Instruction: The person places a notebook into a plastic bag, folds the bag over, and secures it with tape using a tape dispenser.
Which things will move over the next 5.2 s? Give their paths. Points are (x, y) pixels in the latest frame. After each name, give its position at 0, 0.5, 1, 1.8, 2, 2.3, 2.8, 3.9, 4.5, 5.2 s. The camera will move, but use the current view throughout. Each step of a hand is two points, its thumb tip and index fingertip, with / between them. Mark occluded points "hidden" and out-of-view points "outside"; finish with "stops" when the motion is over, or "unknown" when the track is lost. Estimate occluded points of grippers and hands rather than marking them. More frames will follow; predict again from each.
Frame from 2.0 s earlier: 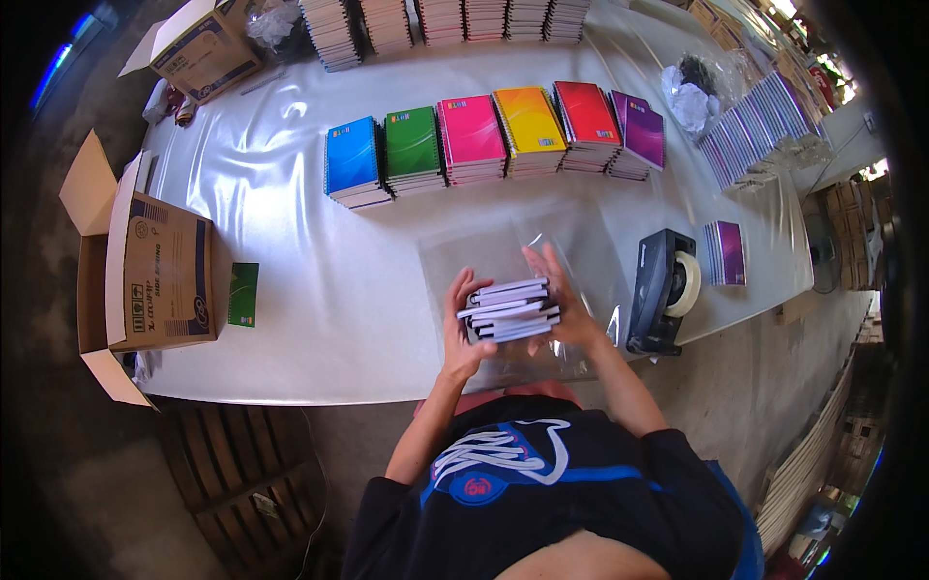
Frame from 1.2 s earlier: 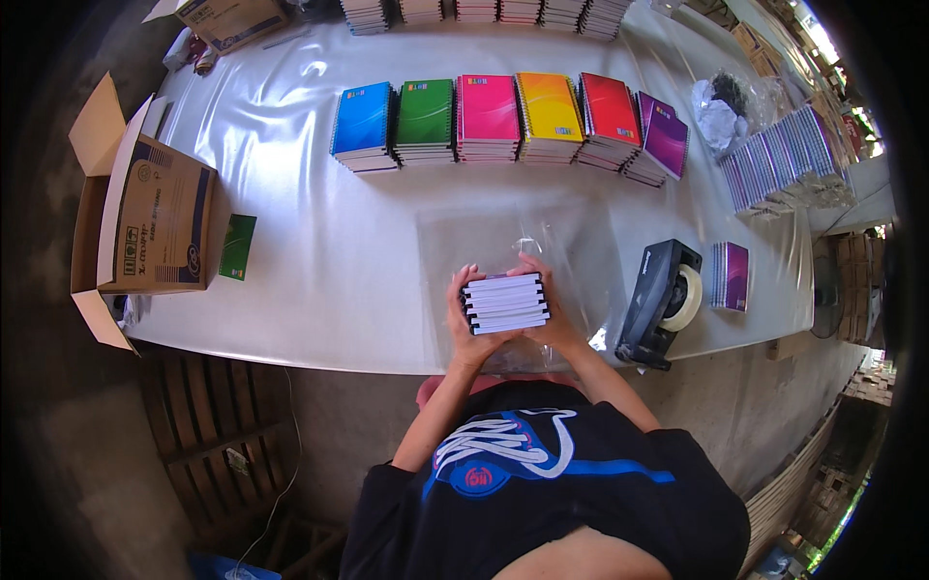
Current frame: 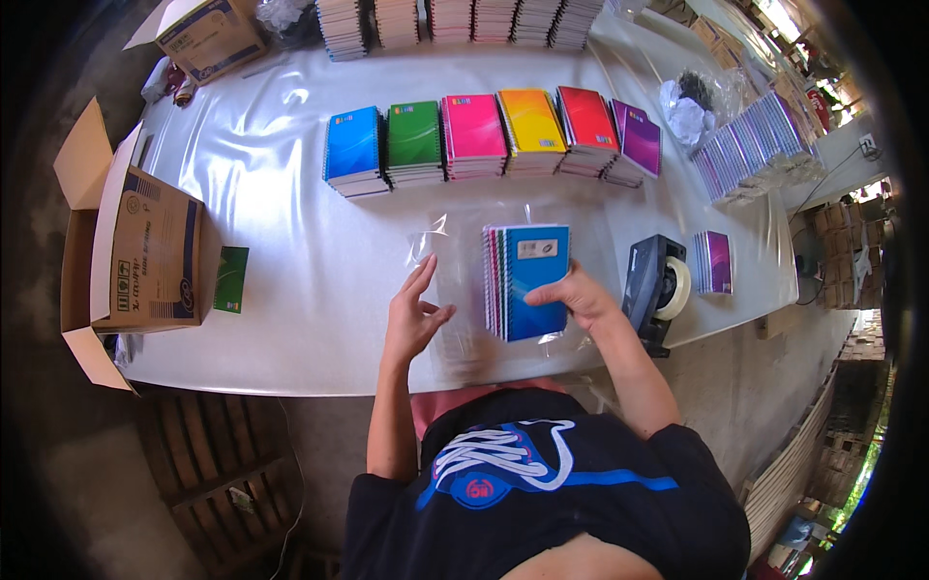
stack of multicolored spiral notebooks: (527, 281) (670, 252) (705, 311) (455, 274) (489, 272) (474, 262) (456, 278) stops
clear plastic wrapper: (493, 293) (487, 275) (552, 280) (449, 301) (384, 320) (395, 308) (429, 305) (452, 297) (472, 295) (443, 299)
left hand: (450, 304)/(432, 250) (526, 274)/(538, 201) (545, 278)/(565, 193) (423, 328)/(385, 265) (392, 337)/(354, 275) (407, 327)/(376, 266) (425, 325)/(398, 251) (444, 300)/(441, 261) (451, 309)/(443, 260) (459, 307)/(460, 259)
right hand: (527, 302)/(521, 259) (672, 290)/(674, 243) (696, 349)/(711, 299) (455, 288)/(449, 261) (483, 285)/(481, 257) (469, 278)/(465, 246) (446, 295)/(455, 273) (456, 272)/(494, 229) (518, 294)/(536, 284) (486, 272)/(454, 246)

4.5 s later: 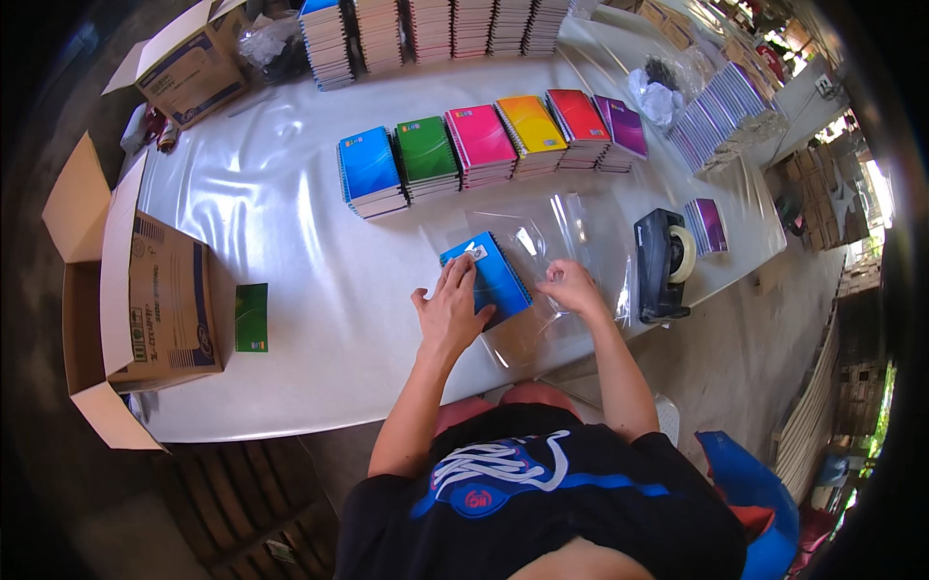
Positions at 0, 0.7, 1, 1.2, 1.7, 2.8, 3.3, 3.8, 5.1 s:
stack of multicolored spiral notebooks: (486, 280) (488, 280) (486, 281) (486, 281) (486, 280) (485, 282) (488, 283) (485, 280) (524, 272)
clear plastic wrapper: (511, 290) (497, 293) (490, 287) (491, 289) (490, 290) (487, 287) (491, 293) (493, 296) (525, 286)
right hand: (541, 288)/(555, 276) (517, 267)/(486, 247) (506, 276)/(485, 272) (503, 281)/(497, 275) (493, 292)/(439, 263) (676, 335)/(673, 335) (486, 282)/(468, 218) (501, 293)/(508, 240) (550, 314)/(540, 280)

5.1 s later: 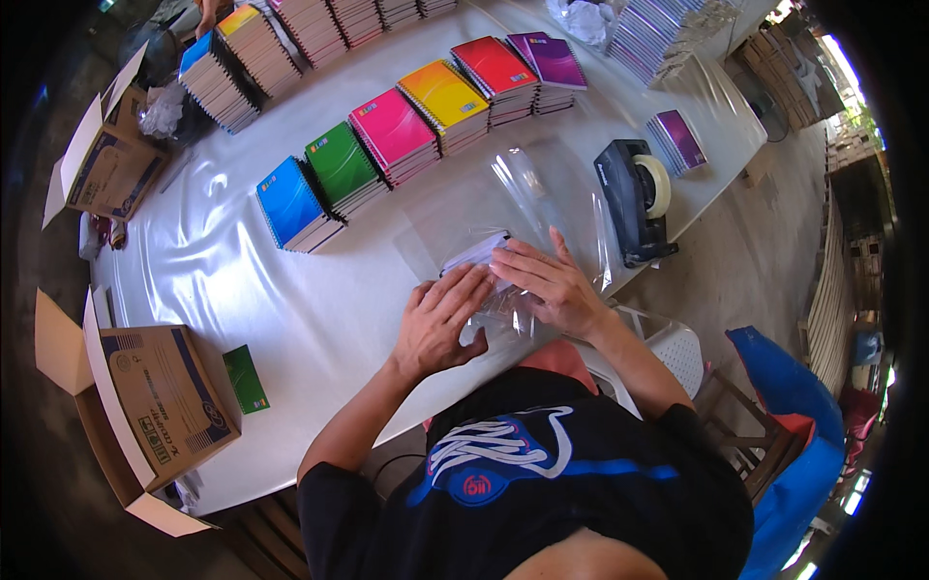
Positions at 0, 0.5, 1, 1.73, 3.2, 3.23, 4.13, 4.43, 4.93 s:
left hand: (475, 328)/(490, 279) (467, 343)/(494, 280) (450, 337)/(489, 282) (451, 335)/(495, 280) (465, 251)/(444, 218) (474, 267)/(450, 233) (482, 299)/(495, 282) stops
right hand: (521, 294)/(496, 266) (651, 222)/(660, 205) (669, 262)/(662, 262) (473, 252)/(443, 176) (485, 264)/(476, 244) (487, 263)/(478, 244) (665, 224)/(666, 221) (676, 233)/(659, 231) (663, 257)/(657, 245)

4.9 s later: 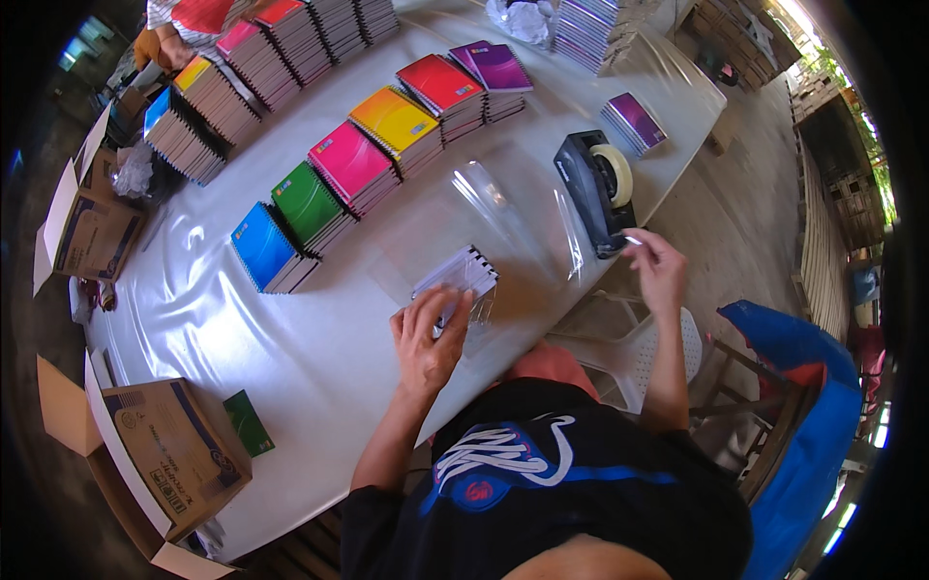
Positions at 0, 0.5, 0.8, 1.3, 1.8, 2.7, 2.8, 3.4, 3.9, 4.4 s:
left hand: (458, 317)/(468, 295) (463, 316)/(463, 290) (477, 329)/(468, 282) (459, 329)/(408, 277) (478, 321)/(439, 278) (445, 333)/(459, 278) (446, 337)/(460, 278) (440, 347)/(472, 282) (430, 343)/(471, 282) (426, 352)/(477, 285)
right hand: (635, 241)/(626, 230) (469, 294)/(467, 322) (473, 310)/(488, 321) (484, 306)/(474, 229) (506, 305)/(505, 245) (501, 258)/(468, 236) (472, 249)/(453, 241) (635, 215)/(634, 221) (644, 258)/(650, 258) (455, 267)/(413, 202)

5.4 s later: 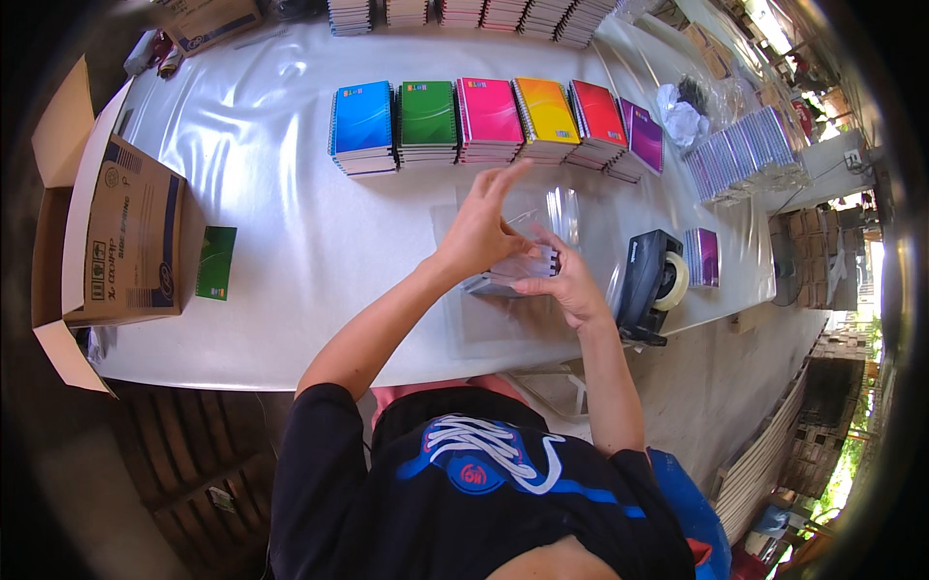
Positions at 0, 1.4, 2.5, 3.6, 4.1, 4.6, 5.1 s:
stack of multicolored spiral notebooks: (523, 265) (516, 276) (515, 272) (517, 278) (716, 287) (704, 263) (712, 251)
clear plastic wrapper: (523, 260) (516, 279) (514, 275) (517, 278) (716, 287) (704, 263) (712, 251)
left hand: (531, 240)/(525, 173) (490, 301)/(514, 283) (491, 298)/(515, 288) (503, 306)/(520, 257) (645, 310)/(686, 296) (398, 194)/(353, 161) (364, 136)/(327, 132)
right hand: (516, 287)/(528, 228) (548, 322)/(541, 301) (631, 330)/(623, 327) (536, 321)/(516, 339) (737, 308)/(739, 272) (724, 257)/(732, 243) (463, 172)/(455, 141)

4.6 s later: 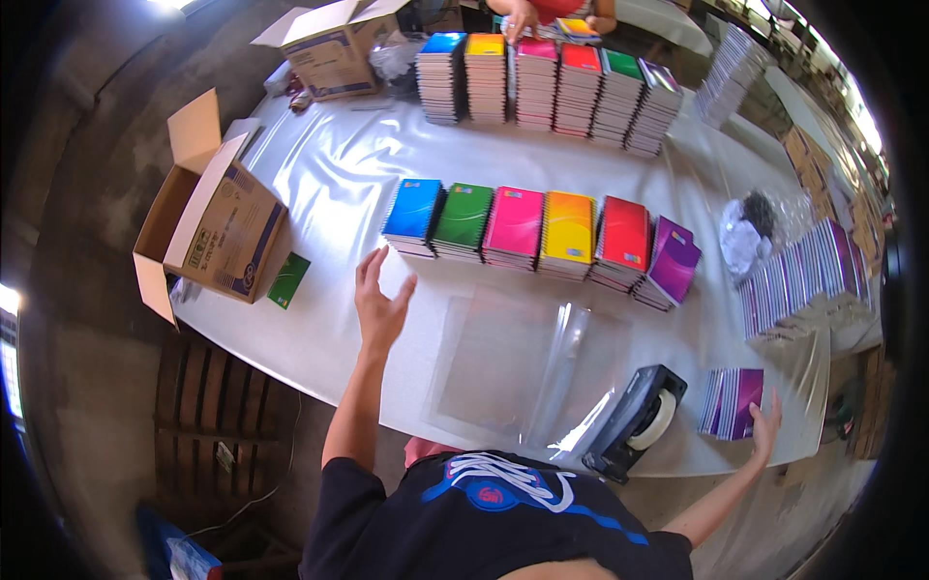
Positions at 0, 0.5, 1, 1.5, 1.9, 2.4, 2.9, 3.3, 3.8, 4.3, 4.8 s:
pair of blue notebooks: (414, 209) (415, 211) (390, 203) (385, 212) (397, 220) (372, 224) (439, 212) (455, 213) hidden hidden hidden
pair of green notebooks: (463, 216) (463, 216) (463, 216) (464, 218) (414, 184) (386, 217) (436, 255) (448, 254) (477, 260) (463, 277) (469, 249)
pair of yellow notebooks: (568, 228) (568, 228) (568, 228) (568, 228) (568, 228) (568, 228) (568, 228) (578, 230) (469, 252) (493, 317) (513, 278)
red spiral notebooks: (623, 233) (623, 233) (623, 233) (623, 233) (623, 233) (623, 233) (623, 233) (623, 233) (623, 233) (625, 235) (647, 213)
left hand: (412, 280)/(384, 247) (420, 223)/(395, 212) (395, 212)/(400, 204) (384, 214)/(396, 207) (396, 222)/(410, 215) (377, 219)/(410, 211) (432, 264)/(446, 252) (448, 260)/(459, 252) (430, 225)/(492, 255) (472, 315)/(503, 313) (497, 281)/(507, 268)
right hand: (758, 399)/(772, 383) (459, 275)/(469, 246) (460, 258)/(478, 218) (479, 239)/(482, 222) (456, 210)/(439, 181) (426, 255)/(417, 229) (477, 281)/(489, 225) (591, 255)/(576, 227) (518, 247)/(506, 228) (625, 278)/(614, 219) (639, 234)/(648, 209)

